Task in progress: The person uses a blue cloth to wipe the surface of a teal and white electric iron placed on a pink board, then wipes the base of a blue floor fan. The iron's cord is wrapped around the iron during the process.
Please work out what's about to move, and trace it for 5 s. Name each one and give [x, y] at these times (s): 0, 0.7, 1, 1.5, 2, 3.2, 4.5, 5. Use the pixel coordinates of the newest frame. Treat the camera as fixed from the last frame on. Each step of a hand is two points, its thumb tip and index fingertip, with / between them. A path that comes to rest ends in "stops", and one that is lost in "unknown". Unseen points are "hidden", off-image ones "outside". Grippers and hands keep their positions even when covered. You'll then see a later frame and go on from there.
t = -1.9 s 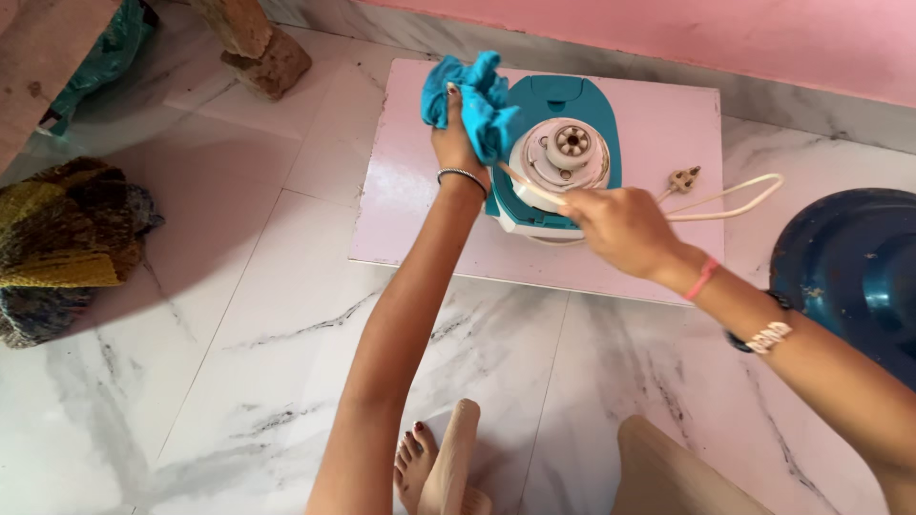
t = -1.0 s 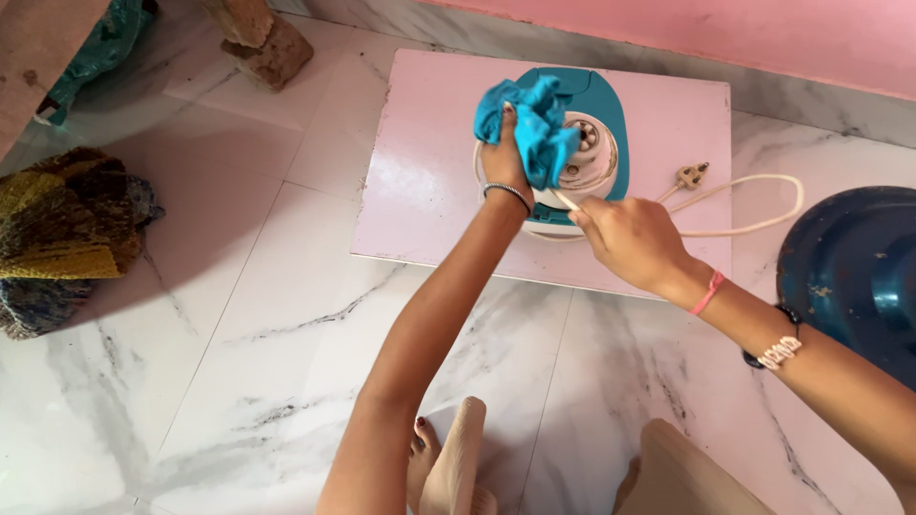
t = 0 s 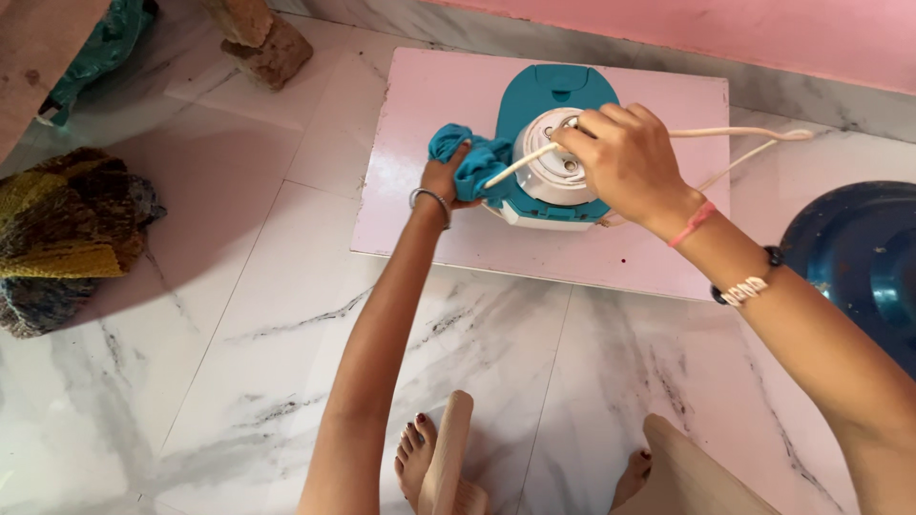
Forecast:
blue cloth: [474, 162] [418, 164] [398, 165] [481, 194] [485, 204] [543, 192] [535, 191] [547, 193]
white power cord with plug: [551, 147] [533, 190] [552, 152] [637, 136] [589, 112] [713, 174] [719, 218] [710, 258]
left hand: [466, 140]/[469, 159] [396, 144]/[385, 168] [390, 149]/[376, 143] [517, 177]/[511, 142] [500, 168]/[500, 152] [552, 140]/[553, 134] [543, 140]/[544, 143] [553, 142]/[561, 137]
right hand: [576, 147]/[561, 142] [559, 187]/[550, 188] [579, 152]/[569, 151] [522, 151]/[535, 152] [595, 127]/[598, 112] [580, 137]/[565, 128] [667, 90]/[665, 80] [580, 128]/[594, 128]

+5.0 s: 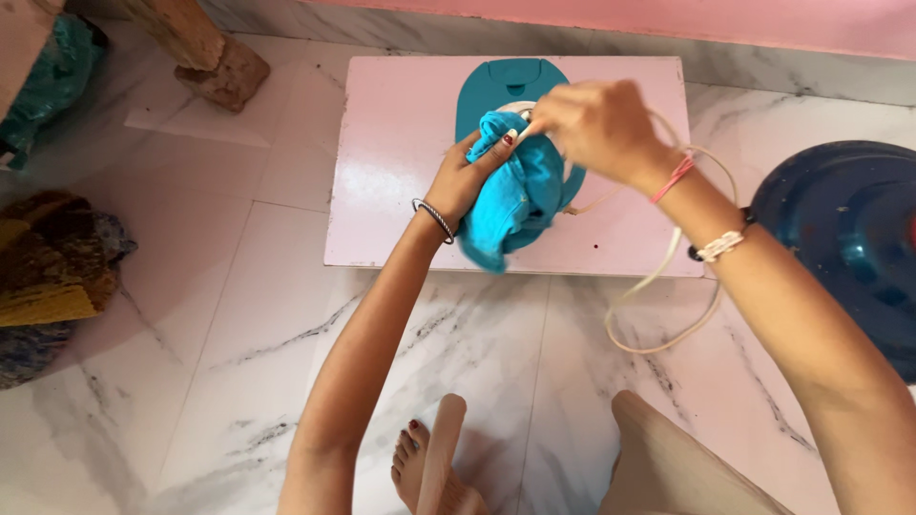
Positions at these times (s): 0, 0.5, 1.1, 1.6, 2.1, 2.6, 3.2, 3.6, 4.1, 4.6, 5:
blue cloth: [511, 192] [462, 146] [463, 176] [452, 164] [446, 171] [445, 124] [467, 154] [460, 176] [466, 124] [464, 156] [488, 163]
white power cord with plug: [673, 243] [671, 246] [649, 236] [619, 240] [593, 265] [587, 244] [600, 237] [596, 246] [610, 241] [612, 228] [585, 237]
left hand: [510, 140]/[519, 134] [418, 115]/[424, 114] [481, 160]/[465, 121] [429, 105]/[428, 101] [416, 107]/[416, 116] [382, 99]/[412, 126] [486, 154]/[471, 117] [443, 101]/[448, 142] [458, 117]/[457, 111] [474, 120]/[464, 109] [508, 100]/[486, 122]
right hand: [535, 124]/[549, 124] [588, 80]/[591, 92] [565, 97]/[578, 99] [523, 136]/[534, 146] [495, 169]/[503, 169] [458, 221]/[455, 228] [515, 132]/[511, 143] [511, 136]/[508, 128] [521, 142]/[520, 146] [565, 124]/[556, 131] [515, 147]/[511, 147]

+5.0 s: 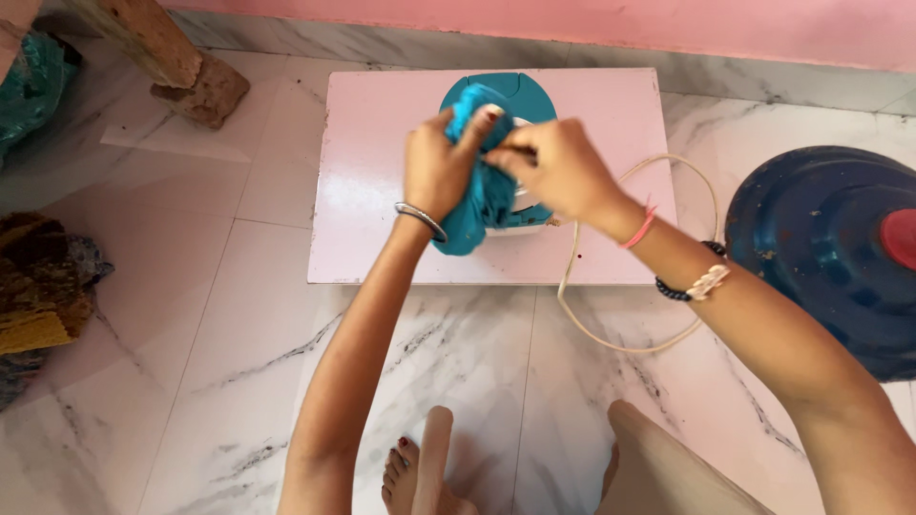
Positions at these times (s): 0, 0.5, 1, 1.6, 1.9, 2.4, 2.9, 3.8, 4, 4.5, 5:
blue cloth: [477, 172] [467, 180] [440, 161] [480, 221] [490, 232] [451, 220] [510, 218] [517, 242] [523, 255] [495, 216] [442, 216]
white power cord with plug: [575, 243] [656, 236] [623, 213] [550, 178] [531, 199] [571, 191] [582, 209] [583, 237] [575, 239] [589, 200] [553, 155]
left hand: [495, 110]/[474, 131] [484, 119]/[458, 144] [428, 86]/[425, 127] [514, 146]/[471, 166] [534, 150]/[494, 158] [498, 142]/[456, 158] [594, 142]/[543, 145] [564, 171]/[530, 183] [578, 192]/[545, 195] [515, 140]/[485, 142] [458, 137]/[432, 143]
right hand: [503, 156]/[499, 156] [549, 144]/[548, 153] [555, 156]/[550, 168] [566, 180]/[568, 187] [535, 205]/[542, 218] [617, 206]/[615, 225] [602, 217]/[593, 239] [639, 309]/[650, 321] [703, 314]/[702, 327] [716, 222]/[719, 212] [669, 206]/[668, 203]

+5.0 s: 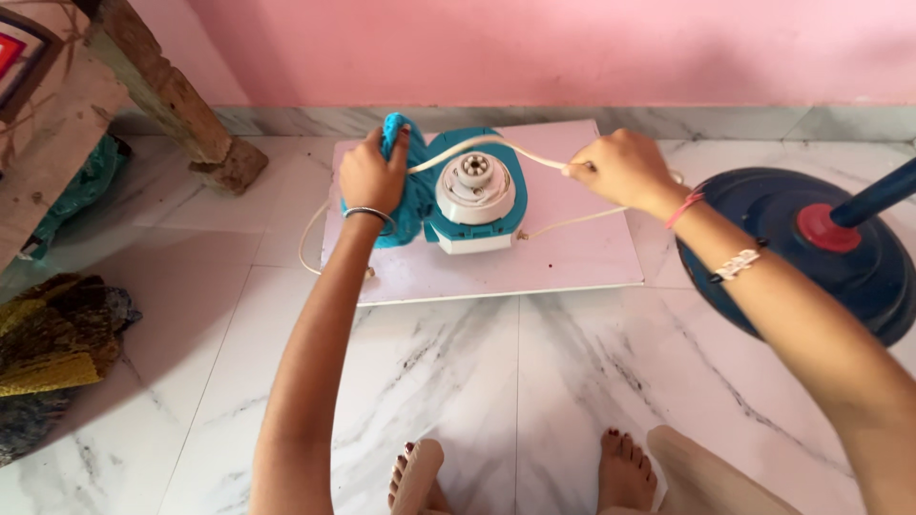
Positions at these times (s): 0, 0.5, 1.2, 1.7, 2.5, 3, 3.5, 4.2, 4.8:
blue cloth: [402, 193] [411, 196] [404, 200] [435, 187] [449, 173] [405, 174] [416, 194] [425, 215] [433, 219]
white power cord with plug: [479, 140] [485, 176] [481, 164] [470, 169] [357, 194] [332, 189] [334, 225] [364, 273] [362, 277]
left hand: [407, 128]/[392, 140] [431, 132]/[414, 142] [430, 129]/[409, 141] [456, 119]/[435, 130] [489, 141]/[463, 128] [428, 145]/[409, 133] [426, 160]/[410, 153] [413, 185]/[399, 192] [409, 186]/[408, 193]
right hand: [570, 171]/[572, 172] [562, 177]/[564, 177] [549, 171]/[542, 178] [525, 194]/[518, 196] [496, 167]/[495, 161] [491, 150]/[489, 149] [494, 148]/[490, 149] [428, 251]/[439, 212] [428, 293]/[440, 276]

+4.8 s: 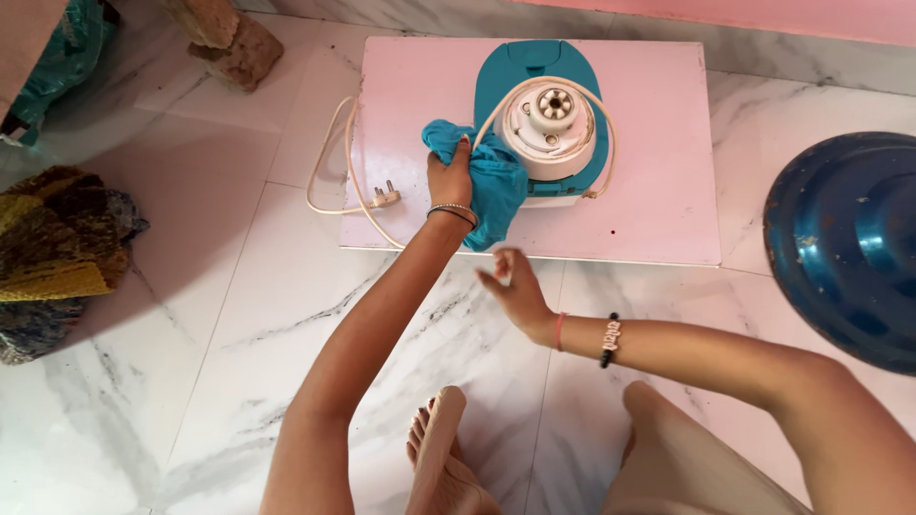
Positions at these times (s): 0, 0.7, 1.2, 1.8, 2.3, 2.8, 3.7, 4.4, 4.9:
blue cloth: [487, 180] [485, 184] [482, 168] [398, 154] [510, 238] [502, 218] [485, 231] [440, 229] [489, 295]
white power cord with plug: [398, 245] [451, 306] [505, 295] [565, 293] [601, 271] [614, 277] [533, 170] [472, 131] [512, 210]
left hand: [462, 137]/[458, 142] [459, 144]/[441, 148] [463, 127]/[439, 115] [379, 112]/[393, 86] [555, 210]/[576, 144] [576, 219]/[591, 162] [522, 184]/[521, 187] [453, 168]/[445, 187] [531, 237]/[515, 255]
right hand: [474, 273]/[489, 251] [484, 262]/[483, 262] [552, 210]/[541, 219] [616, 185]/[611, 183] [610, 154]/[637, 153] [667, 170]/[658, 179] [635, 73]/[622, 92] [589, 140]/[592, 159] [531, 283]/[521, 258]

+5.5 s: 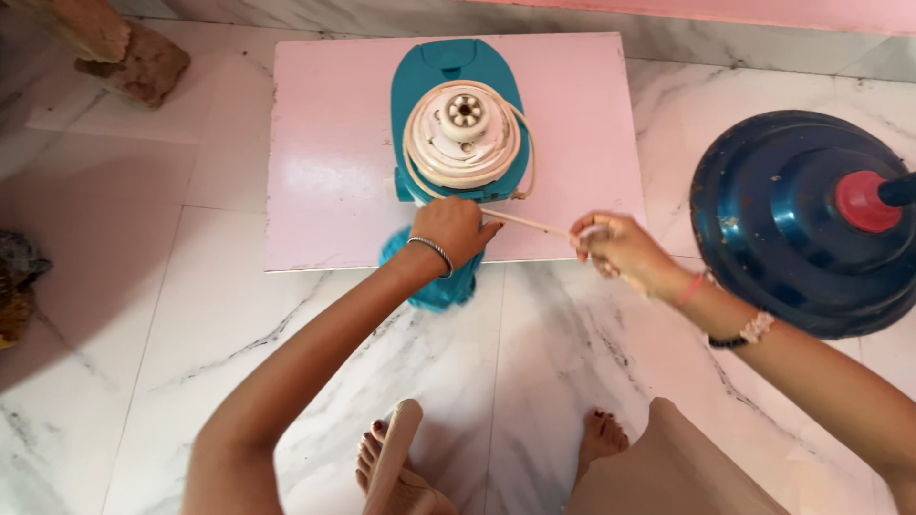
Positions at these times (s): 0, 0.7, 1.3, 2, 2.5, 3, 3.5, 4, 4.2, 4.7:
blue cloth: [435, 276] [492, 294] [403, 162] [382, 226] [425, 271] [469, 261] [484, 264] [403, 240] stops
white power cord with plug: [472, 193] [492, 183] [493, 149] [471, 160] [479, 161] [472, 159] [473, 162] [478, 162] [484, 161] [472, 162]
left hand: [499, 225]/[469, 233] [523, 245]/[521, 247] [419, 74]/[410, 72] [394, 172]/[385, 177] [432, 225]/[433, 226] [464, 245]/[473, 219] [470, 268]/[462, 265] [428, 192]/[404, 149] [423, 198]/[403, 138] [429, 202]/[402, 147]
right hand: [583, 248]/[571, 235] [574, 125]/[560, 118] [540, 89]/[540, 84] [531, 145]/[534, 119] [506, 256]/[491, 234] [513, 234]/[514, 197] [511, 230]/[499, 207] [539, 184]/[530, 177] [548, 173]/[542, 168] [543, 169]/[541, 159]

